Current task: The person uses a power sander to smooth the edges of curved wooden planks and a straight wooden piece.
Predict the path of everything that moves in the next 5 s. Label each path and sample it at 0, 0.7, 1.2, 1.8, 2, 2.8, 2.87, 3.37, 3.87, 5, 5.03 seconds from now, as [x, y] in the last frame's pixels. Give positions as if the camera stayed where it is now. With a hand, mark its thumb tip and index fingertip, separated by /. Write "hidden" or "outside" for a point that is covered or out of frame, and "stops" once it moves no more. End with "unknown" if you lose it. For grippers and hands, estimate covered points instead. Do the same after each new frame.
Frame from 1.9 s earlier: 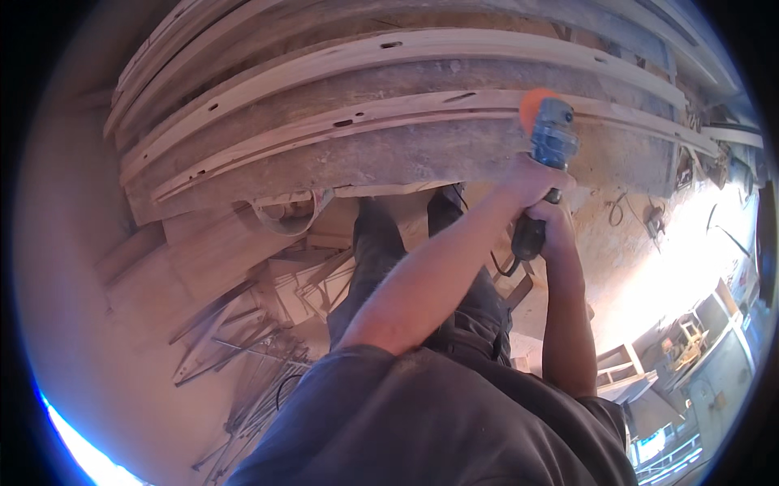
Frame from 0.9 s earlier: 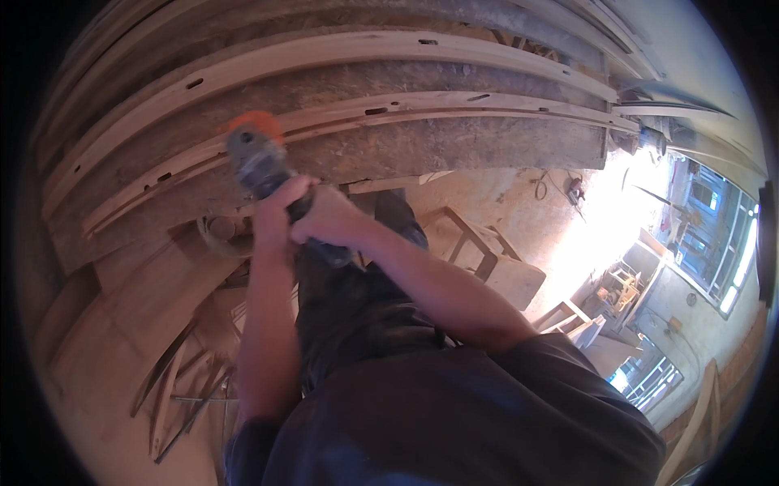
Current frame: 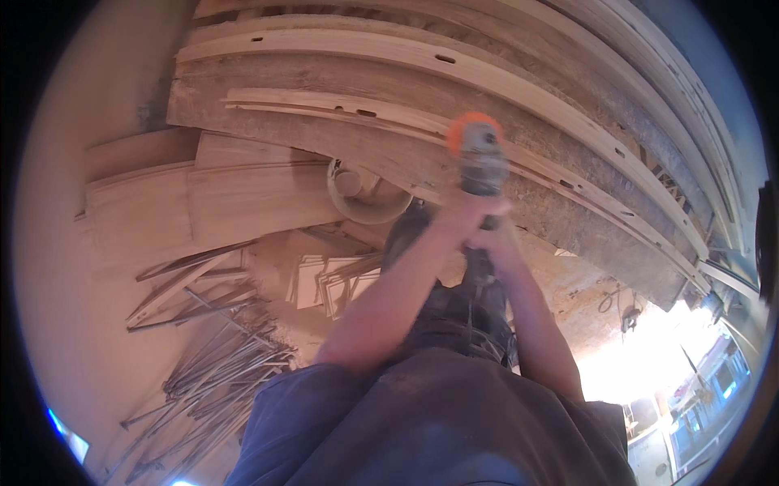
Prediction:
grey power sander with orange disc: [482, 176] [409, 171] [438, 182] [248, 118] [269, 128] [260, 126] [276, 129] [251, 129] [396, 171] [485, 205] [498, 209]
left hand: [505, 205]/[497, 197] [432, 189]/[428, 186] [456, 203]/[454, 196] [258, 105]/[267, 112] [279, 120]/[281, 123] [270, 117]/[278, 122] [290, 126]/[299, 129] [262, 121]/[275, 125] [408, 186]/[407, 181] [501, 227]/[494, 218] [513, 232]/[506, 223]
right hand: [467, 240]/[463, 223] [393, 231]/[394, 214] [417, 244]/[421, 219] [251, 148]/[255, 141] [277, 166]/[280, 157] [260, 163]/[265, 155] [274, 172]/[279, 162] [256, 164]/[262, 156] [369, 218]/[372, 206] [451, 249]/[457, 235] [464, 252]/[469, 238]

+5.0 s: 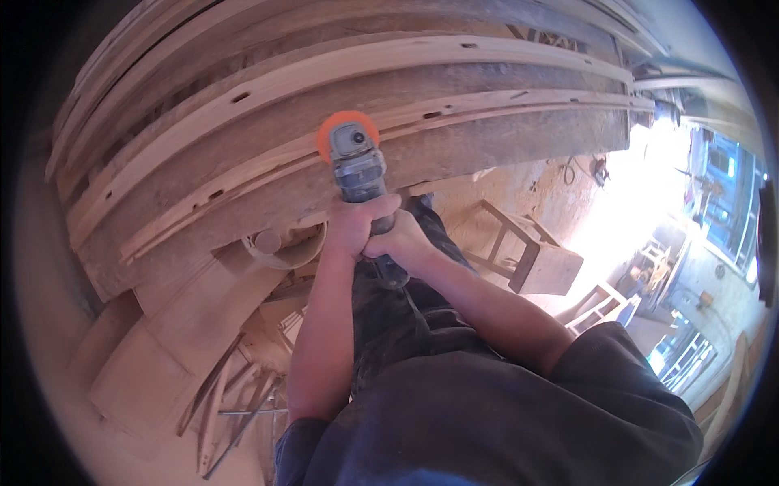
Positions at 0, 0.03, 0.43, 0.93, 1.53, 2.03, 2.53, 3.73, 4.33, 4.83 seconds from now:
grey power sander with orange disc: [365, 188] [380, 183] [549, 152] [583, 178] [581, 190] [586, 205] [514, 174] [138, 279] [146, 271] [197, 255]
long grooved wooden plank: [469, 107] [469, 107] [447, 107] [426, 118] [400, 93] [394, 102] [422, 89] stops
left hand: [393, 199]/[383, 193] [408, 194]/[398, 188] [531, 132]/[511, 103] [453, 134]/[455, 113] [431, 103]/[419, 79] [432, 113]/[440, 91] [522, 184]/[508, 176] [135, 269]/[144, 269] [144, 265]/[154, 261] [202, 249]/[211, 246]
right hand: [363, 249]/[363, 231] [377, 243]/[376, 225] [535, 177]/[523, 177] [574, 194]/[564, 189] [571, 211]/[559, 207] [574, 226]/[563, 224] [512, 211]/[499, 207] [161, 303]/[161, 293] [172, 306]/[172, 291] [224, 300]/[220, 264]

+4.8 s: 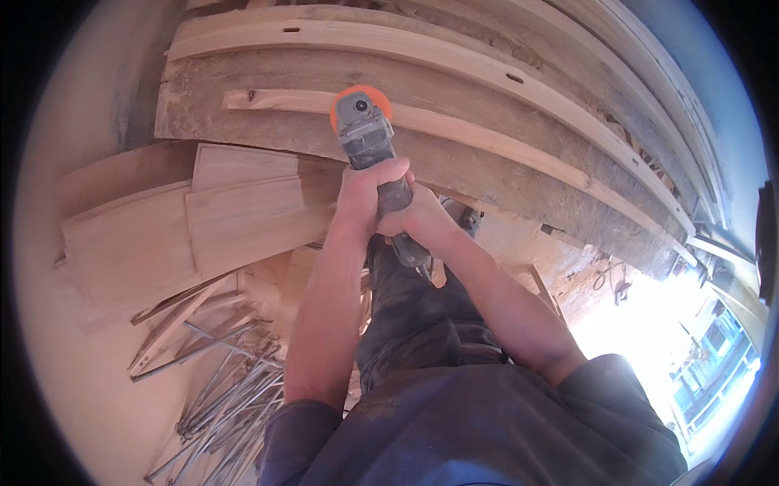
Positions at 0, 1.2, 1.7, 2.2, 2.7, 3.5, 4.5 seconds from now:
grey power sander with orange disc: [379, 164] [507, 211] [509, 200] [295, 139] [337, 153] [597, 242] [552, 221]
left hand: [401, 163]/[403, 167] [529, 224]/[524, 225] [529, 213]/[519, 209] [313, 129]/[321, 137] [356, 142]/[361, 146] [607, 254]/[599, 249] [576, 234]/[571, 230]
right hand: [382, 226]/[382, 188] [497, 270]/[495, 244] [499, 262]/[492, 242] [311, 194]/[313, 178] [343, 208]/[346, 188] [580, 283]/[574, 269] [551, 275]/[542, 246]

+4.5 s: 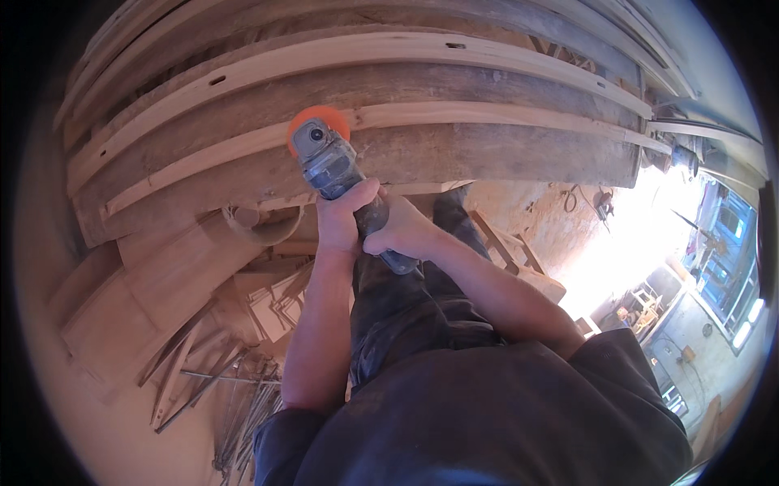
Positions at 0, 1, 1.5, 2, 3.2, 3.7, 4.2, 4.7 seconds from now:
grey power sander with orange disc: [343, 185] [568, 165] [396, 179] [536, 172] [574, 167] [590, 162] [621, 167] [655, 170]
left hand: [377, 186]/[377, 182] [584, 179]/[571, 172] [407, 162]/[404, 159] [552, 169]/[550, 172] [592, 168]/[587, 170] [607, 170]/[600, 170] [632, 173]/[629, 174] [663, 180]/[659, 179]
right hand: [372, 247]/[366, 213] [566, 216]/[556, 200] [434, 224]/[416, 201] [552, 219]/[532, 196] [587, 212]/[572, 191] [598, 212]/[583, 188] [629, 207]/[611, 181] [654, 204]/[647, 186]

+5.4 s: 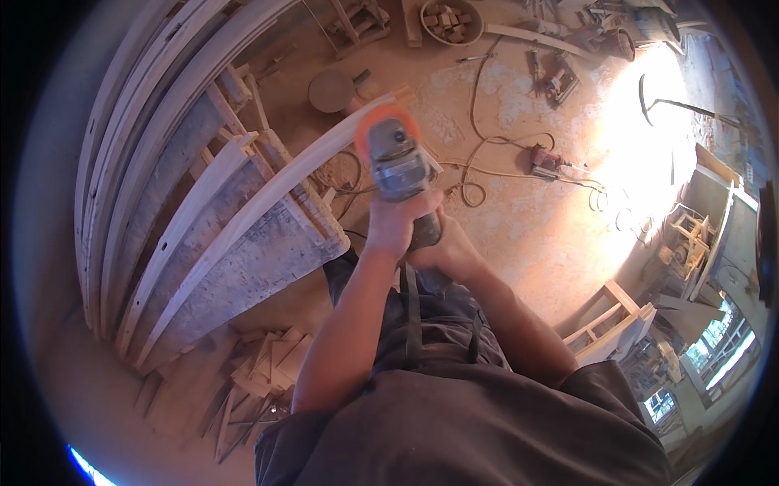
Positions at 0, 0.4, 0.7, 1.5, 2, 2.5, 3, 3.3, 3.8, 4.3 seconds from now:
grey power sander with orange disc: [405, 180] [389, 178] [428, 157] [239, 277] [204, 320] [292, 249] [234, 310] [230, 308] [250, 309] [288, 308]
left hand: [435, 184]/[429, 183] [421, 186]/[416, 179] [453, 167]/[446, 164] [242, 278]/[249, 273] [197, 313]/[204, 309] [304, 242]/[308, 234] [250, 317]/[264, 308] [246, 312]/[256, 312] [263, 306]/[268, 301] [317, 316]/[308, 309]
right hand: [411, 253]/[410, 211] [404, 253]/[400, 210] [425, 235]/[421, 206] [272, 319]/[270, 293] [226, 342]/[219, 317] [311, 304]/[311, 286] [257, 352]/[253, 333] [257, 359]/[259, 341] [312, 381]/[308, 363] [315, 372]/[309, 345]

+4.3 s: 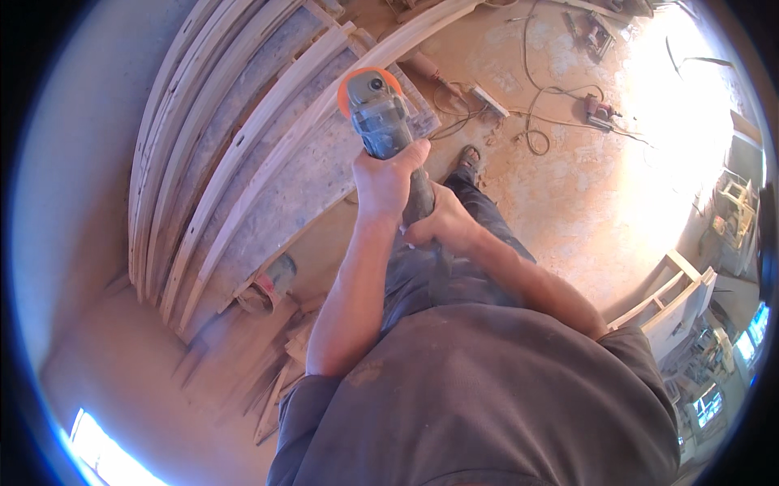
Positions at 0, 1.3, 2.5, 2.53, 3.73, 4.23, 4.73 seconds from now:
grey power sander with orange disc: [389, 143] [235, 207] [352, 146] [355, 144] [241, 256] [233, 263] [219, 291]
left hand: [422, 145]/[411, 146] [226, 192]/[230, 181] [368, 150]/[373, 151] [371, 150]/[376, 151] [239, 255]/[243, 253] [231, 264]/[235, 263] [221, 291]/[228, 284]
right hand: [408, 236]/[403, 206] [569, 174]/[573, 174] [375, 208]/[382, 183] [379, 209]/[385, 184] [266, 283]/[269, 264] [261, 292]/[261, 277] [238, 321]/[236, 309]

